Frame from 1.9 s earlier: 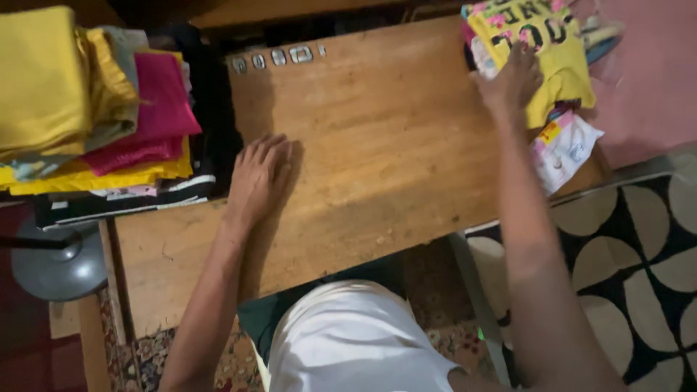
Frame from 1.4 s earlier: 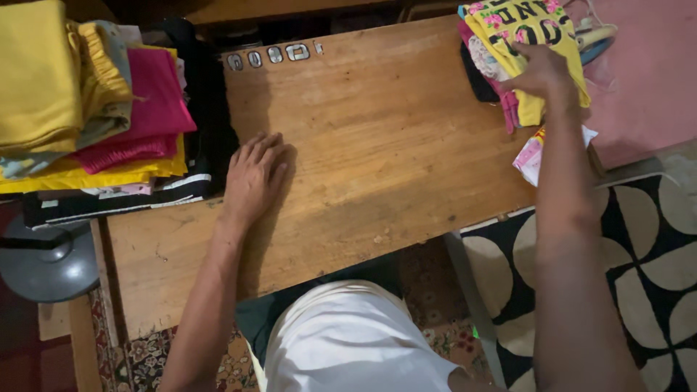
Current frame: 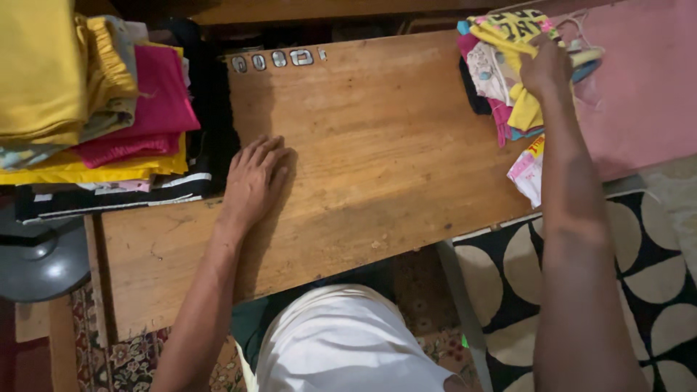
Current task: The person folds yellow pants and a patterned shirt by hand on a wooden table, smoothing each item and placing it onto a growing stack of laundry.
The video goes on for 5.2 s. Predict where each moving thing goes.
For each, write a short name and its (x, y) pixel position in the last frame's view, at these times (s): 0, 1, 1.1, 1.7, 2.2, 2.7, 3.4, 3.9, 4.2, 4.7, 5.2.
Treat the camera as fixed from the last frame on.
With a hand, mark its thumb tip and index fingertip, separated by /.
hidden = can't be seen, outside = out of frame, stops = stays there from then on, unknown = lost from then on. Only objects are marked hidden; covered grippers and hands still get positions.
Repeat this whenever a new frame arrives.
yellow shirt with black lettering: (522, 52) (525, 52) (525, 50) (442, 82) (333, 144) (335, 147) (269, 146) (336, 174) (407, 158) (588, 74) (531, 61)
pale pink cartoon-print shorts: (488, 72) (488, 72) (488, 72) (488, 72) (488, 72) (519, 62) (403, 57) (342, 88) (339, 100) (348, 115) (339, 113)
left hand: (284, 169)/(285, 150) (281, 173)/(281, 152) (281, 173)/(281, 152) (309, 136)/(345, 132) (295, 136)/(331, 121) (292, 136)/(325, 121) (219, 155)/(256, 131) (298, 171)/(329, 163) (345, 150)/(362, 143) (364, 174)/(361, 145) (340, 178)/(343, 143)
right hand: (522, 56)/(532, 45) (477, 90)/(499, 57) (481, 76)/(510, 55) (482, 62)/(467, 16) (465, 76)/(479, 61) (531, 82)/(555, 74) (460, 29)/(458, 32) (411, 161)/(387, 145) (455, 156)/(443, 141) (569, 63)/(580, 32) (472, 109)/(483, 66)

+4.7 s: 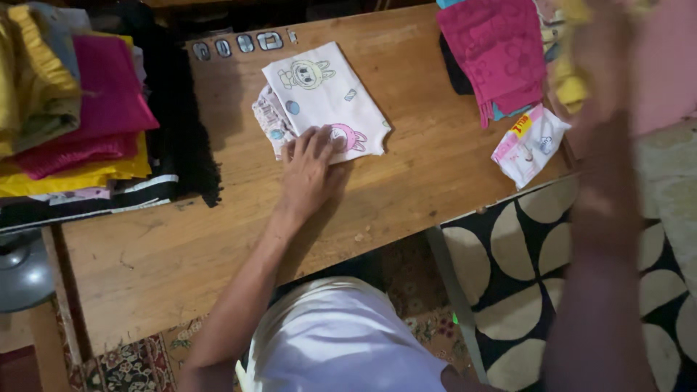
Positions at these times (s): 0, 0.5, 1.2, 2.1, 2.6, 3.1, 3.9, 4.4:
yellow shirt with black lettering: (568, 54) (507, 43) (460, 70) stops
pale pink cartoon-print shorts: (323, 106) (313, 104) (306, 109) (301, 109) (343, 96) (330, 103) (323, 123) (315, 117)
left hand: (343, 166)/(338, 137) (318, 172)/(319, 135) (285, 159)/(260, 104) (263, 136)/(265, 113) (286, 140)/(256, 111) (296, 119)/(292, 87) (290, 139)/(274, 104) (276, 120)/(261, 88)
right hand: (550, 43)/(560, 10) (453, 93)/(462, 48) (319, 156)/(314, 139) (283, 129)/(292, 120) (432, 68)/(431, 72) (326, 90)/(326, 53) (389, 101)/(411, 70) (343, 94)/(344, 66)

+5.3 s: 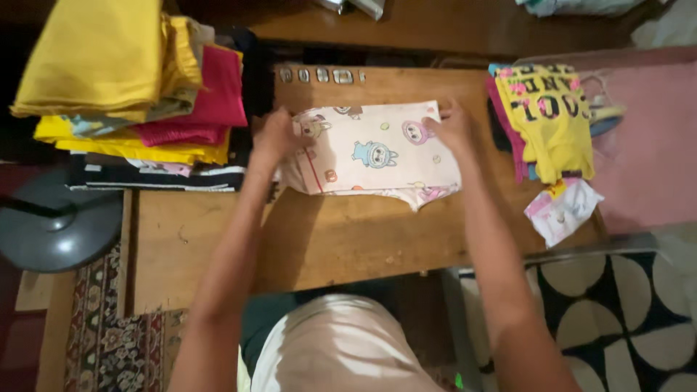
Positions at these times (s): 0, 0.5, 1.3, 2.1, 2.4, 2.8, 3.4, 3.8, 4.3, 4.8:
pale pink cartoon-print shorts: (372, 150) (405, 93) (359, 144) (375, 143) (368, 145) (372, 138) (377, 147) (367, 138) (373, 143) (366, 149)
left hand: (310, 142)/(292, 119) (299, 103)/(302, 91) (358, 146)/(352, 117) (302, 138)/(297, 105) (304, 142)/(296, 105) (353, 143)/(356, 109) (305, 139)/(299, 109) (292, 135)/(291, 104) (359, 146)/(358, 119) (354, 151)/(333, 115)
right hand: (425, 121)/(443, 99) (499, 101)/(511, 96) (363, 145)/(371, 117) (318, 145)/(317, 114) (406, 130)/(417, 105) (364, 146)/(365, 117) (354, 162)/(354, 134) (353, 135)/(356, 116) (378, 142)/(384, 115) (421, 150)/(440, 126)

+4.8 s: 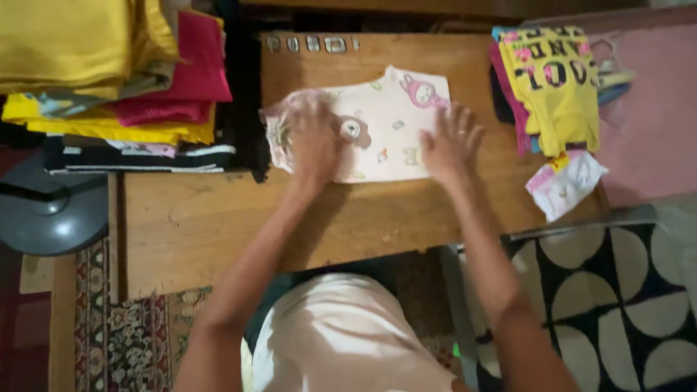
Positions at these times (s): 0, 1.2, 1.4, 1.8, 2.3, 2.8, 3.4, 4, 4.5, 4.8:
pale pink cartoon-print shorts: (363, 131) (362, 122) (368, 120) (365, 113) (360, 113) (360, 111) (363, 114) (365, 109) (363, 122) (361, 103)
left hand: (349, 133)/(326, 95) (328, 137)/(304, 100) (358, 130)/(352, 96) (341, 120)/(331, 89) (329, 109)/(315, 76) (312, 118)/(297, 85) (343, 125)/(341, 91) (351, 110)/(345, 74) (335, 118)/(325, 82) (324, 108)/(315, 77)
right hand: (420, 129)/(440, 103) (422, 111)/(435, 84) (374, 112)/(379, 79) (405, 75)/(417, 56) (405, 68)/(423, 48) (388, 105)/(404, 77) (364, 124)/(366, 92) (368, 85)/(382, 55) (389, 101)/(396, 85) (379, 96)/(381, 75)

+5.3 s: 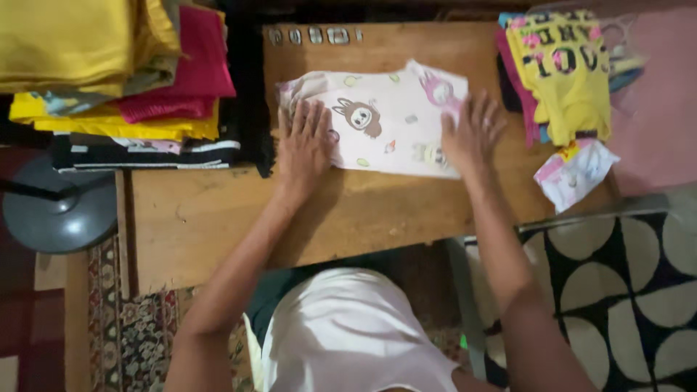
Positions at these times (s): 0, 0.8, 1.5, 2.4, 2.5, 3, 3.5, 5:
pale pink cartoon-print shorts: (372, 122) (380, 107) (359, 124) (362, 128) (359, 125) (365, 129) (364, 126) (364, 112)
left hand: (329, 134)/(325, 107) (361, 95)/(344, 63) (357, 189)/(344, 153) (356, 196)/(341, 158) (356, 195)/(341, 157) (348, 222)/(339, 183) (321, 205)/(322, 193) (338, 105)/(335, 71)
right hand: (445, 114)/(470, 95) (391, 176)/(410, 132) (348, 123)/(355, 91) (316, 107)/(319, 74) (327, 134)/(329, 99) (378, 117)/(387, 79) (407, 221)/(405, 201) (386, 106)/(410, 72)

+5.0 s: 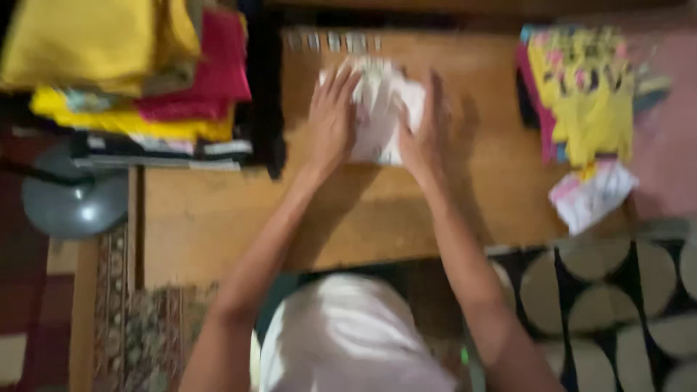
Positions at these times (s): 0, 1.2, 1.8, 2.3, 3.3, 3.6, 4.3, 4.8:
pale pink cartoon-print shorts: (376, 114) (374, 109) (374, 106) (375, 110) (373, 108) (391, 97) (407, 114) (393, 123)
left hand: (350, 107)/(349, 72) (339, 109)/(337, 82) (345, 114)/(349, 83) (364, 121)/(342, 81) (364, 140)/(368, 126) (374, 126)/(381, 113) (358, 111)/(359, 117) (351, 120)/(344, 102)
right hand: (399, 110)/(425, 77) (369, 119)/(379, 87) (340, 109)/(352, 73) (411, 111)/(434, 83) (473, 109)/(464, 97) (453, 122)/(470, 97) (434, 124)/(450, 96) (431, 128)/(476, 91)

